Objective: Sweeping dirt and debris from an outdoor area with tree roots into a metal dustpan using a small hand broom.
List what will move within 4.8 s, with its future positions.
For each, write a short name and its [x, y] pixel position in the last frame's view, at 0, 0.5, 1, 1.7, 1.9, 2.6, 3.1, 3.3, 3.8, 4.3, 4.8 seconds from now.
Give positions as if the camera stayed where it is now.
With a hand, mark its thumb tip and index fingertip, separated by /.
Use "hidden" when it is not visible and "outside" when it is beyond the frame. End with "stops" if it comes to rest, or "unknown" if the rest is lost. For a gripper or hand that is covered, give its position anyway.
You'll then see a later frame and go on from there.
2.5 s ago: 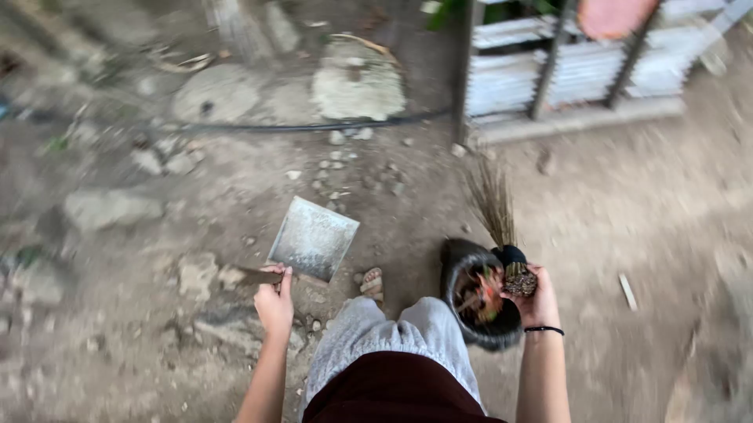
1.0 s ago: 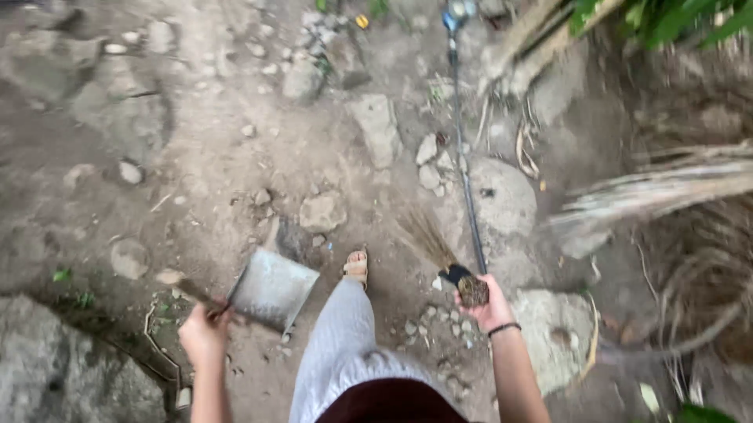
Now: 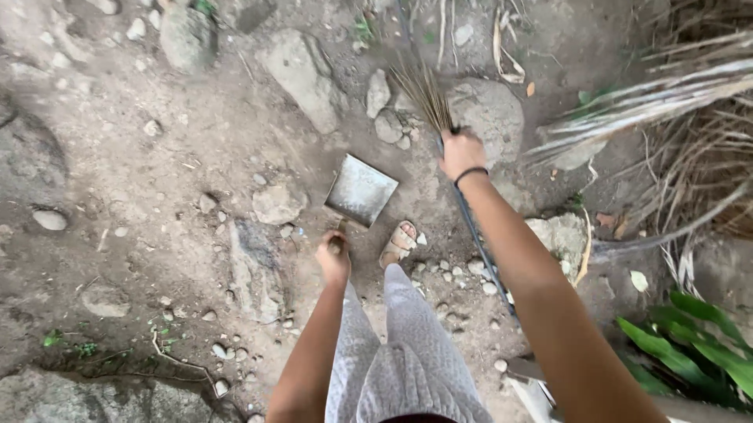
metal dustpan with wooden handle: [360, 192] [388, 179] [388, 180] [379, 177] [376, 180] [374, 182] [370, 185] [365, 186] [338, 194] [318, 188] [218, 195]
stick hand broom with black band: [433, 108] [491, 147] [466, 217] [470, 165] [456, 177] [449, 175] [464, 211] [463, 199] [396, 200] [424, 247] [358, 153]
left hand: [343, 241]/[342, 236] [371, 235]/[370, 231] [370, 234]/[369, 229] [361, 227]/[358, 223] [360, 228]/[356, 223] [364, 218]/[361, 211] [354, 226]/[350, 220] [336, 241]/[330, 238] [322, 245]/[317, 242] [292, 238]/[287, 238] [172, 266]/[157, 272]
right hand: [440, 159]/[447, 136] [510, 203]/[522, 182] [497, 267]/[500, 252] [524, 202]/[519, 186] [497, 223]/[498, 205] [479, 217]/[481, 200] [507, 261]/[511, 243] [509, 263]/[516, 241] [413, 240]/[423, 223] [481, 319]/[486, 294] [433, 207]/[414, 210]

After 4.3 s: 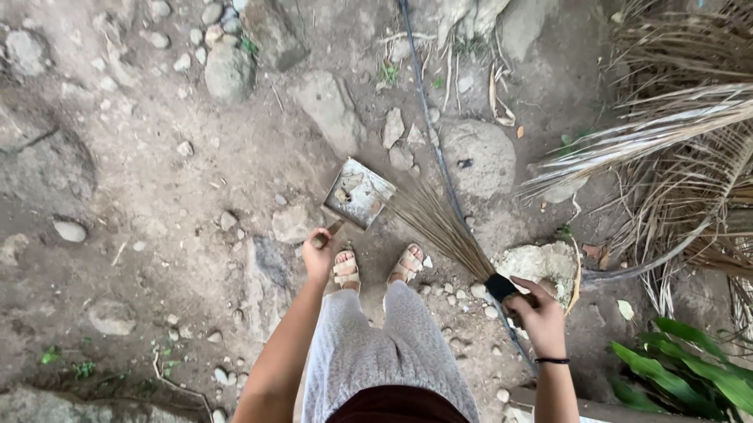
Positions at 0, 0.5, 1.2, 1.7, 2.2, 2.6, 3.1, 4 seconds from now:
metal dustpan with wooden handle: [358, 195] [284, 190] [62, 104] outside outside outside outside outside
stick hand broom with black band: [456, 243] [413, 155] outside outside outside outside outside outside
left hand: [331, 240]/[328, 238] [233, 253]/[222, 257] [27, 167]/[17, 180] outside outside outside outside outside
right hand: [511, 302]/[512, 282] [475, 199]/[456, 204] outside outside outside outside outside outside

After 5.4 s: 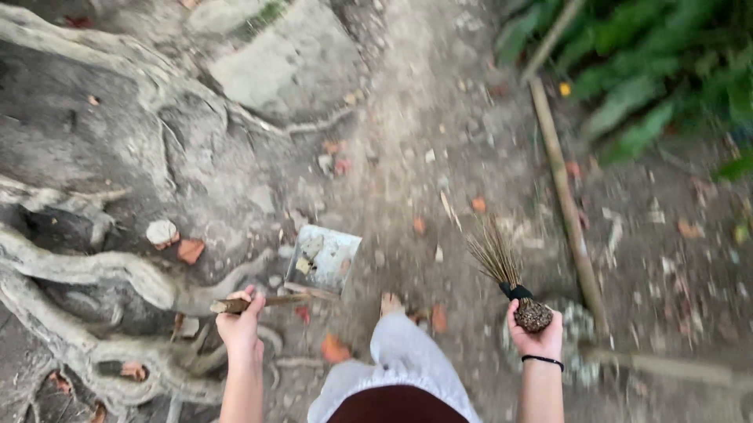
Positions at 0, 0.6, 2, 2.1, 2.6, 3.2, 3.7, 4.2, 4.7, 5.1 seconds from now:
metal dustpan with wooden handle: [321, 261] [306, 129] outside outside outside outside outside outside outside outside
stick hand broom with black band: [504, 270] [424, 84] outside outside outside outside outside outside outside outside
left hand: [259, 298]/[247, 298] [267, 163]/[259, 163] outside outside outside outside outside outside outside outside
right hand: [547, 304]/[528, 294] [470, 90]/[452, 97] outside outside outside outside outside outside outside outside

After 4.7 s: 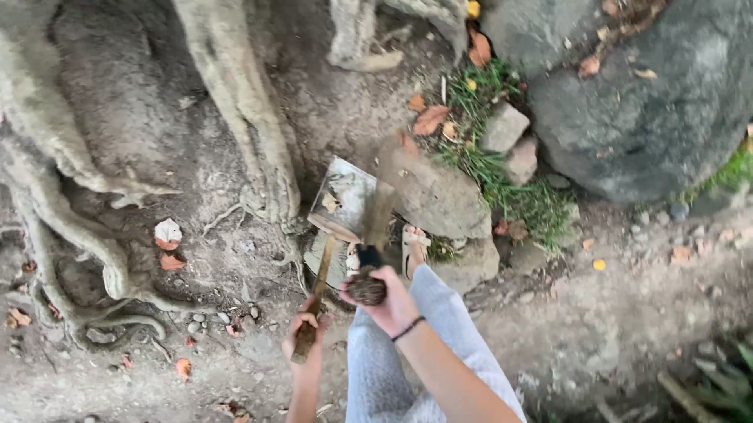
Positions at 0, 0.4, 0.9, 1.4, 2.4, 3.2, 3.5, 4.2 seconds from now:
metal dustpan with wooden handle: [347, 201] [366, 212] [397, 203] [391, 211] [420, 182] [427, 136] [432, 113] [445, 77]
stick hand broom with black band: [376, 226] [471, 233] [438, 185] [463, 224] [494, 257] [478, 166] [497, 152] [476, 86]
left hand: [323, 316]/[316, 322] [316, 303]/[307, 310] [315, 297]/[303, 305] [304, 295]/[295, 302] [321, 256]/[309, 261] [332, 215]/[321, 216] [331, 178]/[319, 179] [343, 118]/[332, 112]
right hand: [375, 271]/[361, 272] [479, 261]/[467, 258] [439, 211]/[428, 212] [472, 251]/[464, 251] [494, 278]/[483, 274] [440, 182]/[426, 181] [470, 172]/[460, 172] [456, 116]/[452, 112]

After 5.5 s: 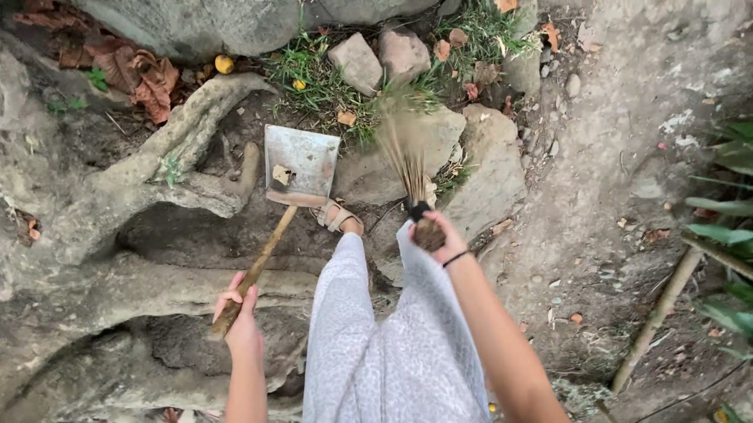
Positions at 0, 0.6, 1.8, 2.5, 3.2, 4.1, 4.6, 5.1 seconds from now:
metal dustpan with wooden handle: [300, 167] [257, 168] [204, 166] [223, 164] [181, 207] [173, 185] [188, 190] [192, 181]
stick hand broom with black band: [409, 176] [136, 146] [82, 129] [131, 118] [44, 132] [158, 100] [104, 109] [110, 127]
left hand: [251, 289]/[241, 300] [246, 290]/[238, 299] [211, 277]/[211, 278] [225, 278]/[214, 287] [216, 279]/[204, 285] [211, 280]/[198, 285] [221, 277]/[212, 281] [220, 276]/[207, 280]
right hand: [431, 211]/[425, 213] [178, 178]/[166, 198] [98, 141]/[107, 153] [127, 142]/[121, 147] [92, 124]/[83, 146] [218, 101]/[194, 107] [106, 119]/[115, 131] [121, 136]/[137, 140]

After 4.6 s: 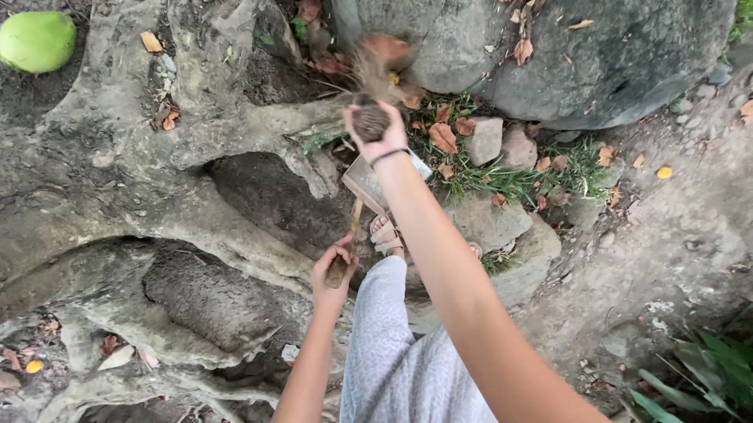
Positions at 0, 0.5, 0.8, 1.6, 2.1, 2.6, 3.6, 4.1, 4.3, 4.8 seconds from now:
metal dustpan with wooden handle: [371, 179] [385, 176] [397, 171] [417, 172] [416, 166] [403, 173] [424, 179] [441, 184] [429, 188] [435, 190]
stick hand broom with black band: [372, 92] [353, 101] [366, 139] [367, 108] [348, 98] [371, 153] [502, 206] [402, 116] [400, 144] [501, 187]
left hand: [352, 262]/[347, 262] [357, 261]/[350, 261] [357, 259]/[349, 259] [359, 261]/[353, 265] [365, 263]/[357, 266] [352, 268]/[348, 258] [368, 263]/[360, 267] [372, 271]/[364, 275] [369, 268]/[365, 263] [375, 275]/[365, 279]
right hand: [373, 101]/[358, 107] [362, 115]/[357, 119] [354, 159]/[347, 158] [369, 119]/[354, 123] [357, 118]/[347, 124] [346, 185]/[336, 180] [477, 228]/[467, 223] [402, 141]/[386, 144] [374, 168]/[363, 167] [515, 208]/[500, 205]

